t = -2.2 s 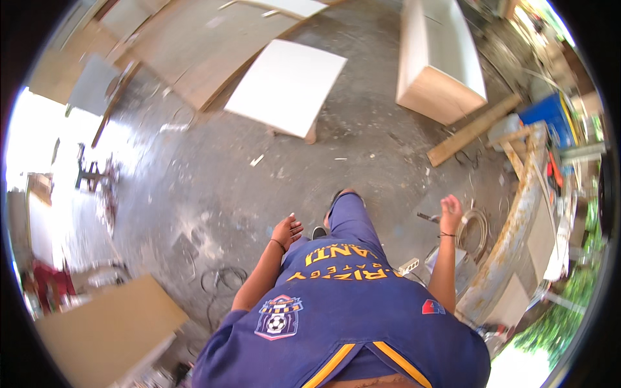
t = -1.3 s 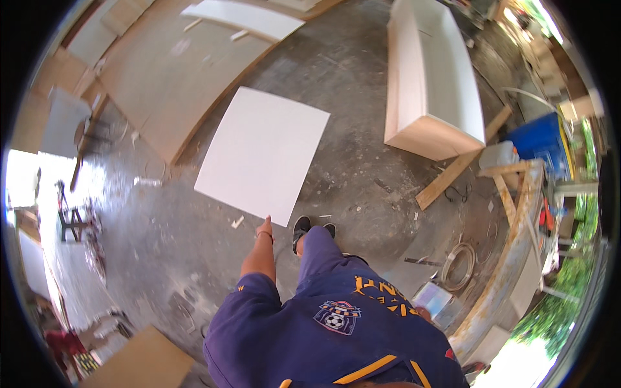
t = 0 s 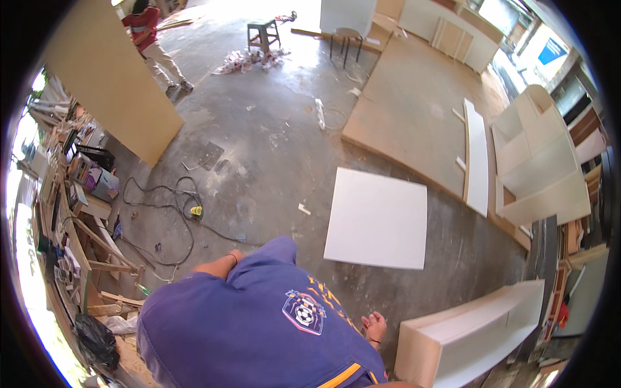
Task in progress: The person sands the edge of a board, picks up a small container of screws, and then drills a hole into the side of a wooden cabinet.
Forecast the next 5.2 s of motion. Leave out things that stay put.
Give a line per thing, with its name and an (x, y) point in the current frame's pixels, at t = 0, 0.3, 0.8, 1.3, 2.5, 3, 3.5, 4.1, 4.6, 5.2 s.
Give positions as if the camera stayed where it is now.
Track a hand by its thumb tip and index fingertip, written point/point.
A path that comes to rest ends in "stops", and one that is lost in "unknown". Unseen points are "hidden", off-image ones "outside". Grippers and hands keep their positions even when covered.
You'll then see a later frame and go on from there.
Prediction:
left hand: (245, 259)/(237, 257) (241, 258)/(236, 260) (239, 187)/(236, 195) (264, 137)/(261, 144) (286, 65)/(283, 71) (287, 34)/(287, 37) (282, 29)/(281, 32) (271, 19)/(271, 21) (271, 13)/(272, 16) (281, 9)/(276, 12)
right hand: (371, 316)/(372, 312) (363, 264)/(364, 261) (329, 212)/(329, 211) (354, 170)/(353, 172) (344, 50)/(344, 52) (331, 31)/(332, 33) (323, 25)/(323, 26) (307, 11)/(308, 13) (305, 8)/(305, 10) (303, 23)/(304, 25)

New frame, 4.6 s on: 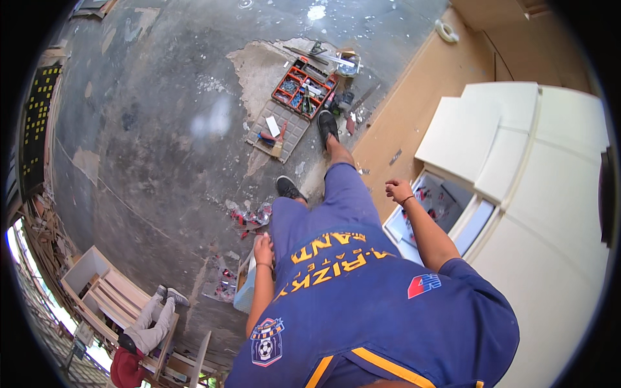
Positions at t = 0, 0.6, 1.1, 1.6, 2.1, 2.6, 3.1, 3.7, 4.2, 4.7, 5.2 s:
open cardboard box of screws: (347, 63) (347, 63) (354, 77) (373, 99) (346, 112) (299, 143) (290, 191) (311, 254) (341, 306) (365, 318) (355, 360)
black and green cordless drill: (342, 102) (342, 102) (342, 102) (342, 102) (342, 102) (345, 107) (355, 116) (299, 169) (247, 222) (251, 264) (255, 292)
left hand: (265, 233)/(268, 235) (299, 226)/(283, 233) (304, 220)/(287, 231) (302, 231)/(283, 240) (337, 136)/(318, 137) (299, 173)/(285, 167) (309, 209)/(291, 210) (323, 247)/(316, 248) (352, 288)/(349, 288) (371, 303)/(370, 302) (361, 347)/(358, 345)
right hand: (386, 185)/(384, 184) (364, 89)/(364, 92) (365, 91)/(366, 90) (386, 120)/(387, 118) (376, 130)/(372, 125) (348, 106)/(362, 103) (360, 122)/(359, 106) (304, 142)/(289, 132) (253, 231)/(237, 227) (270, 282)/(263, 273) (262, 307)/(267, 296)

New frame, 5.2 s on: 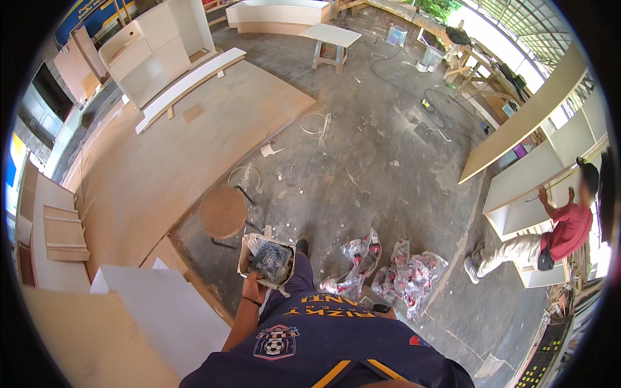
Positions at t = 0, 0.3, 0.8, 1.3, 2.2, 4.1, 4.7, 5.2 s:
open cardboard box of screws: (268, 260) (276, 192) (325, 104) (341, 71) (356, 32) outside (371, 1) outside
black and green cordless drill: (379, 308) (390, 268) (401, 204) (406, 153) hidden (386, 6) stops
left hand: (255, 276)/(260, 268) (266, 208)/(271, 205) (315, 116)/(319, 118) (335, 80)/(337, 82) (353, 38)/(354, 41) (358, 1)/(355, 2) (367, 2)/(365, 3) (369, 2)/(369, 2)
right hand: (379, 303)/(368, 306) (377, 267)/(377, 271) (385, 198)/(391, 202) (406, 153)/(412, 152) (406, 78)/(410, 81) (387, 2)/(389, 2) stops

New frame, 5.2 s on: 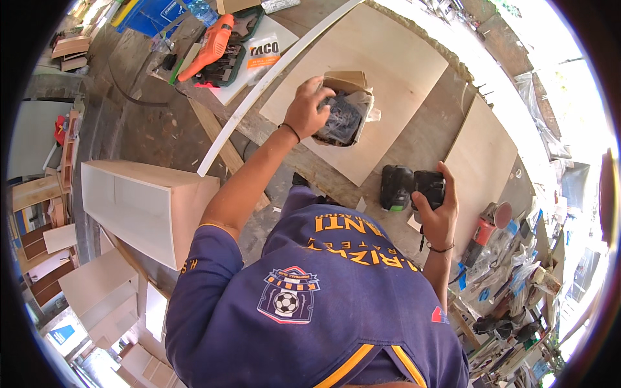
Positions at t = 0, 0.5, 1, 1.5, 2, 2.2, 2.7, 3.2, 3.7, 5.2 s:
left hand: (327, 107)/(331, 94) (325, 123)/(336, 117) (328, 119)/(334, 118) (325, 118)/(322, 117) (324, 119)/(324, 120) (327, 122)/(328, 120) (336, 112)/(336, 109) (319, 87)/(325, 87) (333, 118)/(338, 113) (337, 114)/(335, 113)

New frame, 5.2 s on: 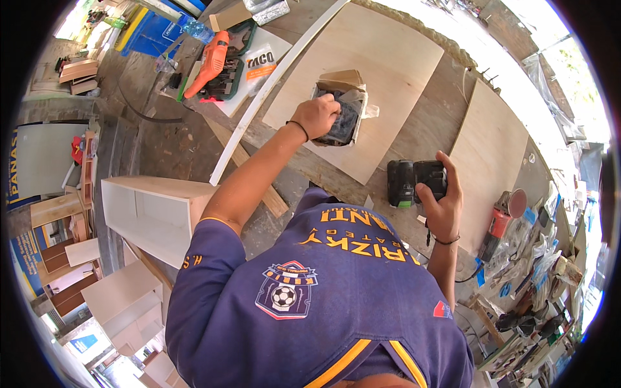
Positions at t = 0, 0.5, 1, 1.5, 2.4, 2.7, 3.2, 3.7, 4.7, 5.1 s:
small bunch of metal screws: hidden hidden (328, 117) (327, 104) (328, 102) (328, 105) hidden hidden hidden hidden
left hand: (336, 114)/(334, 114) (331, 119)/(331, 115) (328, 117)/(320, 114) (330, 106)/(325, 104) (328, 104)/(333, 107) (328, 104)/(331, 109) (336, 114)/(335, 112) (331, 128)/(334, 127) (343, 119)/(342, 114) (346, 103)/(340, 104)
right hand: (423, 188)/(438, 156) (422, 188)/(437, 157) (423, 189)/(437, 156) (423, 189)/(437, 156) (422, 193)/(437, 160) (421, 194)/(437, 161) (422, 194)/(437, 161) (424, 192)/(439, 159) (433, 175)/(441, 146) (433, 178)/(443, 150)

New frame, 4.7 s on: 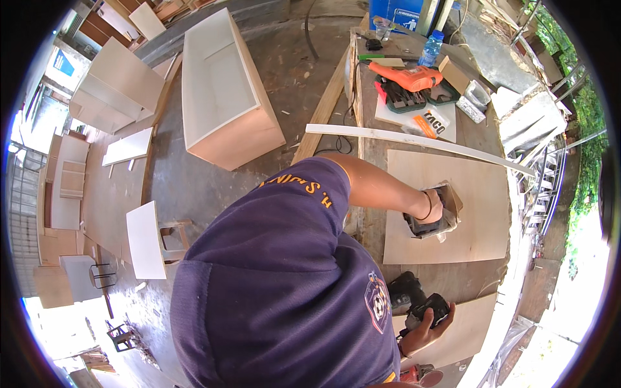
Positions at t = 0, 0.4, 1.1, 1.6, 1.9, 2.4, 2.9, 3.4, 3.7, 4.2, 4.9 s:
black and green cordless drill: (418, 302) (414, 306) (419, 302) (413, 305) (410, 303) (409, 301) (417, 300) (364, 270) (289, 237) (264, 197) (189, 157)
small bunch of metal screws: hidden hidden hidden hidden hidden (447, 191) (358, 148) (210, 217) (174, 248) (153, 223) (126, 159)
left hand: (422, 217)/(423, 213) (437, 214)/(432, 209) (417, 210)/(418, 209) (417, 207)/(416, 205) (415, 207)/(415, 205) (445, 197)/(441, 198) (354, 145)/(363, 148) (208, 214)/(213, 210) (174, 250)/(175, 245) (152, 225)/(154, 222) (125, 160)/(127, 159)
right hand: (433, 310)/(451, 302) (431, 311)/(450, 305) (425, 310)/(448, 305) (438, 321)/(444, 304) (417, 312)/(426, 303) (392, 301)/(419, 290) (418, 286)/(430, 285) (352, 263)/(357, 258) (281, 243)/(284, 236) (257, 204)/(262, 201) (185, 167)/(191, 162)

